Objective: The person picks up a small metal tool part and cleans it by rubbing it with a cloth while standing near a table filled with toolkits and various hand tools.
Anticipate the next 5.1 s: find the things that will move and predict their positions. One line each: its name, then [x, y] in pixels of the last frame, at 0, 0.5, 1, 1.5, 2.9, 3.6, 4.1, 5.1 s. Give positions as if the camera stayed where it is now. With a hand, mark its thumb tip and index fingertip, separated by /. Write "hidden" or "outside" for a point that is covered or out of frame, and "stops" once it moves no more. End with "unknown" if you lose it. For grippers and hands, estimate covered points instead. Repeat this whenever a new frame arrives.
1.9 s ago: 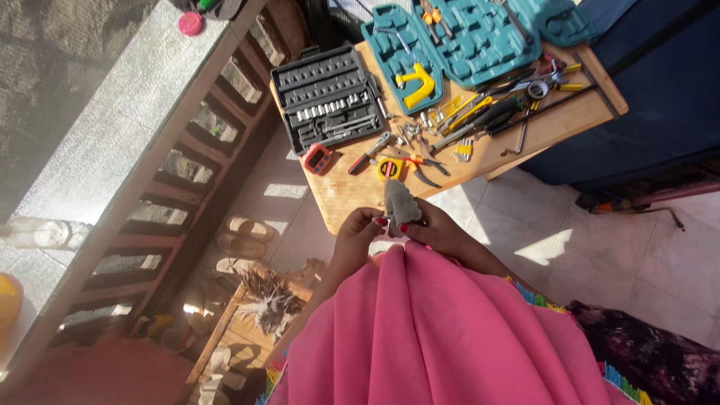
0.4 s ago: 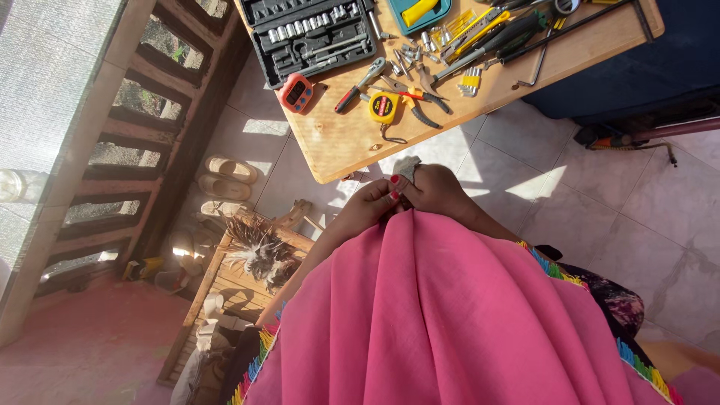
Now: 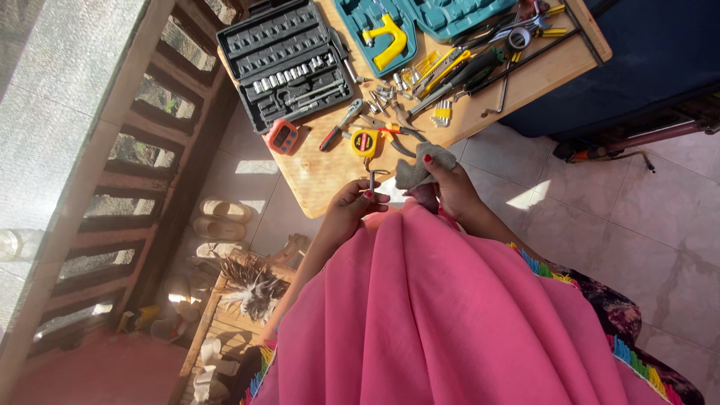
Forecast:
grey cleaning cloth: [423, 165] [400, 141] [416, 120] [424, 112] [400, 92] [430, 98] [438, 99] [416, 89]
short metal socket extension bar: [371, 183] [385, 168] hidden hidden hidden hidden hidden [413, 107]
left hand: [369, 196]/[375, 188] [386, 170]/[390, 172] [408, 139]/[412, 140] [398, 132]/[405, 128] [383, 111]/[387, 112] [398, 116]/[399, 120] [417, 124]/[413, 124] [413, 117]/[420, 127]
right hand: [429, 160]/[417, 158] [409, 156]/[401, 154] [423, 140]/[407, 131] [430, 126]/[414, 122] [408, 117]/[397, 116] [422, 115]/[406, 106] [427, 110]/[422, 125] [436, 100]/[415, 108]

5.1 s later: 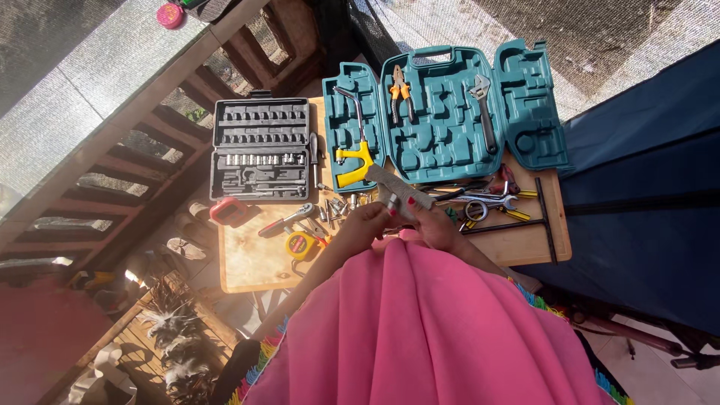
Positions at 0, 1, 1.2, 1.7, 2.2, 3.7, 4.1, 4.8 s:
grey cleaning cloth: [399, 191] [415, 199] [441, 179] [422, 198] [429, 198] [402, 200] [411, 215] [366, 221]
left hand: [389, 212]/[393, 222] [388, 206]/[394, 199] [404, 219]/[403, 208] [411, 213]/[410, 193] [415, 211]/[403, 218] [397, 215]/[405, 220] [399, 224]/[393, 225] [377, 240]/[382, 246]
right hand: [412, 206]/[395, 205] [431, 194]/[419, 193] [441, 185]/[436, 178] [412, 206]/[407, 203] [417, 201]/[418, 211] [393, 222]/[394, 203] [405, 207]/[415, 226] [374, 231]/[367, 222]

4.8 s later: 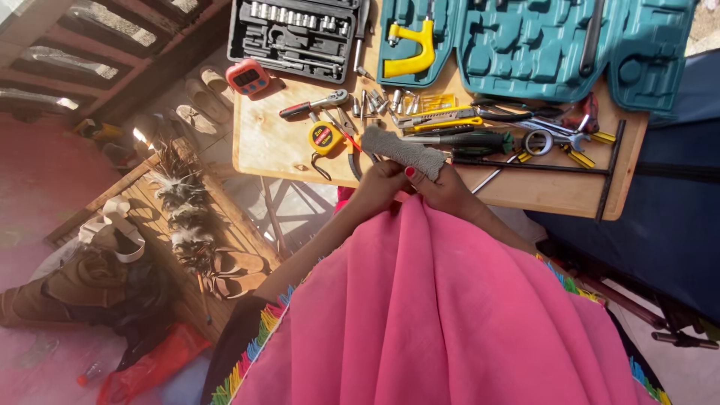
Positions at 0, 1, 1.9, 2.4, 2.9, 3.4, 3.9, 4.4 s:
grey cleaning cloth: [403, 152] [347, 122] [304, 106] [309, 132] [289, 125] [302, 127] [275, 91] [301, 106]
short metal socket extension bar: hidden [259, 97] [293, 123] [291, 123] [287, 124] [285, 124] [288, 119] [254, 56]
left hand: [409, 174]/[411, 180] [271, 107]/[268, 98] [288, 129]/[293, 124] [285, 122]/[279, 123] [278, 124]/[278, 142] [271, 123]/[269, 115] [282, 122]/[283, 134] [249, 58]/[247, 50]
right hand: [411, 166]/[403, 153] [343, 126]/[347, 105] [327, 97]/[322, 98] [308, 121]/[309, 135] [291, 139]/[305, 135] [302, 127]/[297, 128] [298, 105]/[297, 96] [313, 114]/[313, 111]

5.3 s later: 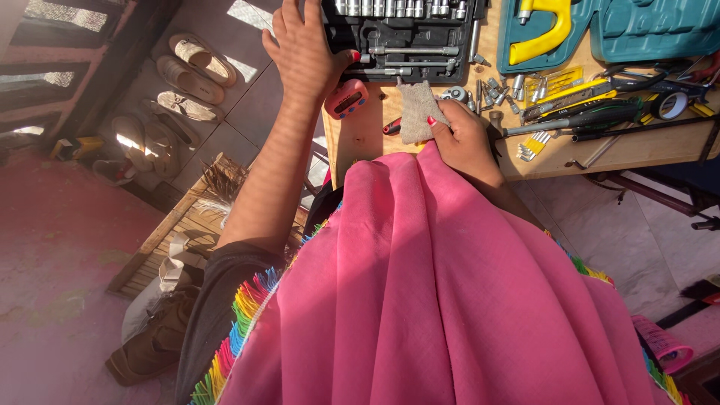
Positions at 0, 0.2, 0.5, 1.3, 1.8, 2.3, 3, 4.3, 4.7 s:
grey cleaning cloth: [419, 111] [417, 110] [433, 102] [449, 105] [471, 127] [436, 76] [484, 99] [451, 119] [449, 119]
short metal socket extension bar: [362, 57] [364, 59] [356, 54] [356, 54] [356, 54] [398, 26] hidden [385, 41] [378, 38]
left hand: [354, 53]/outside [352, 54]/outside [283, 35]/outside [350, 120]/[335, 92] [405, 134]/[402, 116] [370, 117]/[367, 108] [398, 41]/[393, 36] [365, 37]/[351, 32] [345, 31]/[344, 29]
right hand: [433, 119]/[431, 109] [433, 119]/[430, 106] [448, 107]/[446, 99] [478, 103]/[463, 92] [476, 103]/[481, 103] [417, 28]/[423, 21] [485, 55]/[484, 55] [420, 67]/[405, 32] [415, 70]/[399, 35]

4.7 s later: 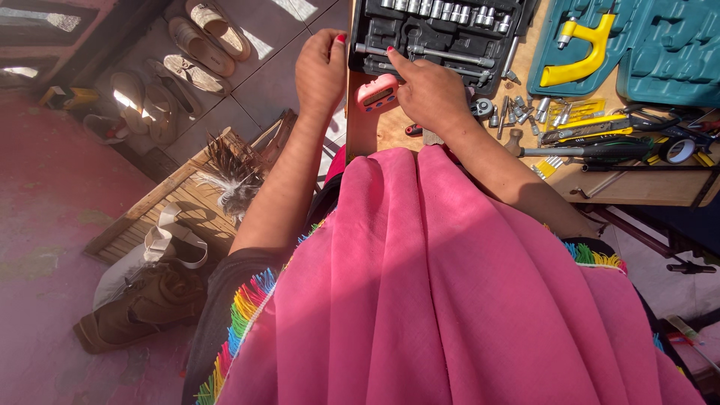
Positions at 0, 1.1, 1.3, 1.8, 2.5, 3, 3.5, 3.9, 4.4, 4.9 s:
grey cleaning cloth: [432, 137] [434, 138] [434, 136] [433, 134] [426, 133] [427, 134] [426, 120] [478, 109] [429, 107] [451, 134]
short metal socket extension bar: [372, 49] [379, 53] [376, 54] [376, 47] [374, 49] [371, 51] [434, 51] [486, 57] [393, 51] [379, 56]
left hand: [341, 38]/[340, 35] [367, 50]/[348, 39] [367, 54]/[346, 43] [359, 39]/[341, 31] [342, 27]/[332, 18] [359, 50]/[357, 38] [418, 73]/[419, 64] [332, 37]/[333, 29] [379, 56]/[378, 44] [367, 59]/[366, 39]
right hand: [405, 85]/[393, 49] [408, 87]/[392, 53] [410, 90]/[397, 51] [411, 88]/[395, 47] [402, 81]/[394, 50] [404, 89]/[399, 43] [430, 65]/[426, 58] [484, 70]/[479, 65] [429, 73]/[431, 48] [437, 96]/[444, 72]

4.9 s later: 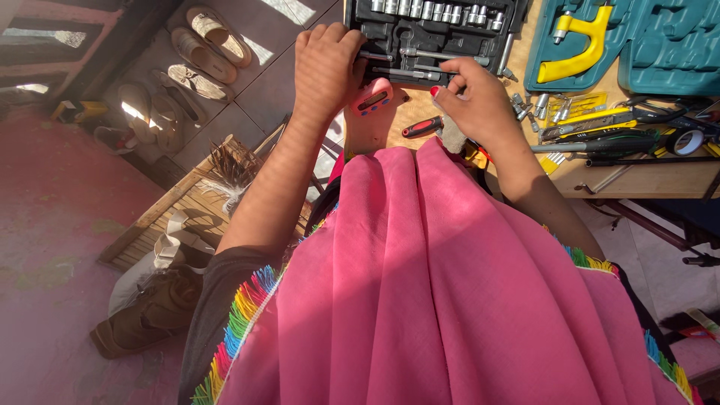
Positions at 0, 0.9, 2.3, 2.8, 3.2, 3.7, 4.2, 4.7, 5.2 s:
grey cleaning cloth: [451, 133] [438, 138] [518, 167] [483, 144] [473, 127] stops
short metal socket extension bar: [376, 56] [369, 55] hidden hidden [382, 84] [387, 86] [381, 87] [387, 83] [390, 79]
left hand: [363, 60]/[362, 40] [359, 54]/[360, 48] [353, 62]/[355, 55] [341, 66]/[342, 62] [372, 78]/[369, 66] [380, 79]/[378, 75] [356, 66]/[340, 47] [373, 74]/[352, 4] [375, 73]/outside
right hand: [435, 95]/[443, 69] [401, 92]/[387, 52] [528, 173]/[529, 165] [495, 146]/[493, 131] [486, 126]/[482, 115] [486, 121]/[483, 110] [489, 125]/[491, 99] [479, 127]/[478, 104] [484, 119]/[481, 105]

